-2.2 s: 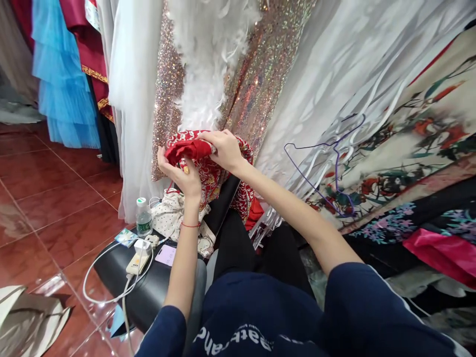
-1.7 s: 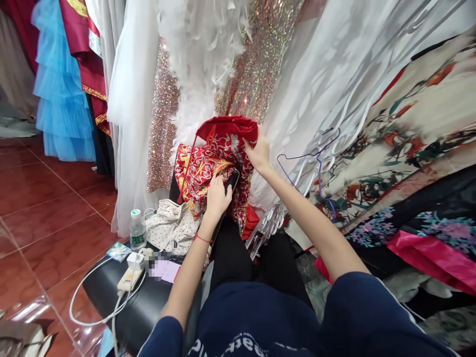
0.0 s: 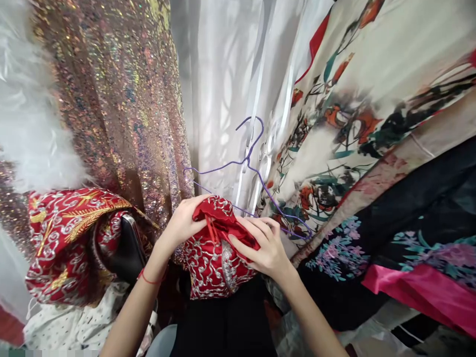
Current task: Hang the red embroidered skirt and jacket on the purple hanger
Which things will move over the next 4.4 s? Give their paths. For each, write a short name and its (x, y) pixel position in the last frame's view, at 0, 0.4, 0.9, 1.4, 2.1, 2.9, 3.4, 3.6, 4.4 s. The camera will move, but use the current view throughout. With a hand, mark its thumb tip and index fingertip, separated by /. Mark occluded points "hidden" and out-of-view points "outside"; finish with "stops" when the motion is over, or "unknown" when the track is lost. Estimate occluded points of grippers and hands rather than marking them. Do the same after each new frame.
red embroidered skirt: (217, 250) (217, 253) (216, 254) (227, 255) (246, 249) (245, 246) (239, 246) (237, 246) (235, 237)
left hand: (208, 216)/(213, 200) (206, 212)/(213, 204) (192, 196)/(189, 199) (193, 197)/(190, 201) (214, 196)/(222, 189) (201, 205)/(200, 210) unknown
right hand: (243, 241)/(227, 240) (243, 231)/(239, 232) (237, 293)/(240, 280) (263, 292)/(265, 290) (310, 255)/(309, 258) (320, 233)/(310, 233) (280, 191)/(279, 202) (265, 201)/(267, 203) (284, 209)/(292, 217)

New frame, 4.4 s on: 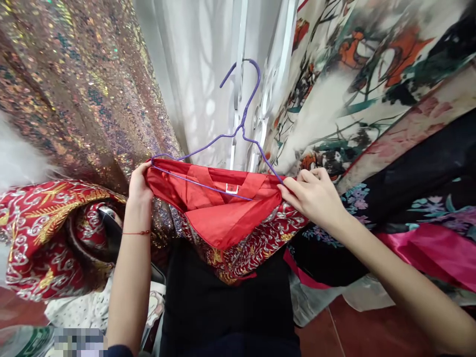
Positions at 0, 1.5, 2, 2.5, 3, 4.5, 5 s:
red embroidered skirt: (227, 218) (231, 215) (228, 219) (228, 220) (231, 219) (236, 203) (239, 203)
right hand: (280, 184)/(289, 192) (253, 211)/(235, 216) (236, 189)/(225, 187) (219, 183)/(216, 177) (227, 180)/(219, 181) (204, 217)/(203, 214) (197, 224)/(201, 223)

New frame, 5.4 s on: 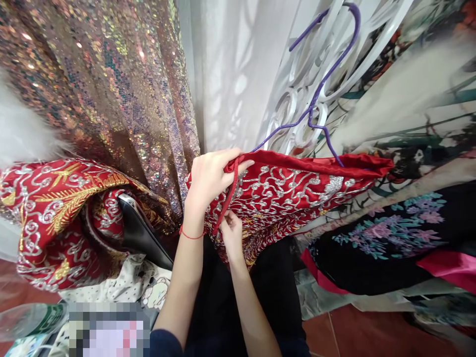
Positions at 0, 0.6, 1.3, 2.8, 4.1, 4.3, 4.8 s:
left hand: (251, 160)/(238, 169) (239, 158)/(227, 142) (220, 219)/(224, 222) (193, 131)/(194, 149) (220, 227)/(222, 222) (226, 233)/(225, 224) (219, 226)/(219, 221)
right hand: (221, 215)/(221, 219) (222, 217)/(221, 221) (222, 212)/(220, 217) (375, 166)/(361, 159) (224, 220)/(221, 228) (229, 221)/(221, 230) (237, 223)/(232, 222)

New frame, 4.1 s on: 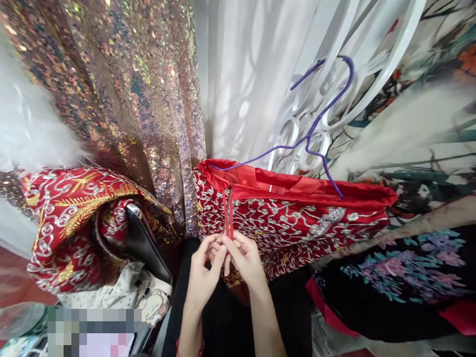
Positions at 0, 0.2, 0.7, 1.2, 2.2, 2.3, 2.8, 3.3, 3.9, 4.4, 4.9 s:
right hand: (224, 237)/(220, 245) (229, 238)/(221, 246) (237, 240)/(233, 238) (225, 239)/(227, 224) (222, 240)/(216, 237) (223, 239)/(218, 238) (226, 243)/(221, 242) (225, 243)/(221, 246) (235, 240)/(230, 241) (242, 238)/(239, 235) (237, 234)/(235, 239)

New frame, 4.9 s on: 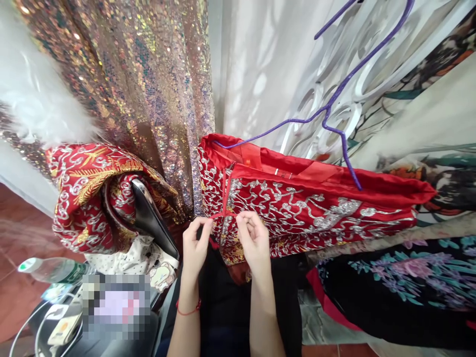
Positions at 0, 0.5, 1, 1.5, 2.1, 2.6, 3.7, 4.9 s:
red embroidered skirt: (290, 206) (291, 208) (291, 208) (293, 207) (281, 211) (281, 213) (278, 216) (282, 217)
left hand: (211, 221)/(213, 229) (202, 209)/(196, 200) (226, 185)/(230, 184) (228, 173)/(232, 170) (205, 166)/(213, 167) (233, 197)/(231, 190) (194, 158)/(195, 157) (212, 144)/(210, 142)
right hand: (238, 216)/(236, 221) (252, 197)/(250, 199) (237, 187)/(229, 181) (244, 180)/(239, 171) (262, 171)/(254, 172) (234, 184)/(222, 179) (281, 174)/(273, 174) (399, 174)/(391, 181)

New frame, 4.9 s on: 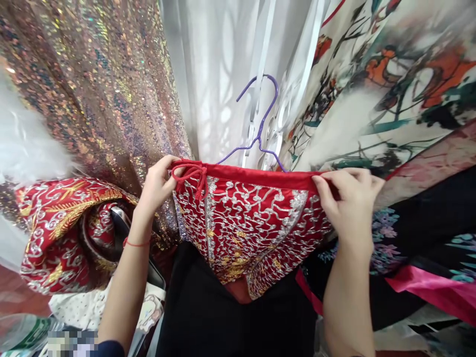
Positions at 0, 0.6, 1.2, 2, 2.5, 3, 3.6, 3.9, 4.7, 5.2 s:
red embroidered skirt: (247, 223) (234, 225) (240, 216) (245, 222) (243, 222) (246, 223) (249, 224) (247, 222) (248, 222) (251, 221)
left hand: (184, 170)/(184, 169) (187, 183)/(186, 184) (203, 187)/(204, 185) (190, 197)/(188, 195) (180, 184)/(179, 187) (177, 175)/(174, 177) (202, 184)/(206, 177) (204, 189)/(205, 182) (201, 186)/(205, 181) (193, 188)/(189, 184)
right hand: (313, 180)/(314, 184) (301, 191)/(306, 208) (296, 187)/(300, 203) (240, 203)/(241, 189) (227, 197)/(227, 200) (228, 204)/(227, 204) (209, 191)/(210, 199) (210, 195)/(212, 206) (215, 201)/(221, 207) (214, 200)/(216, 208)

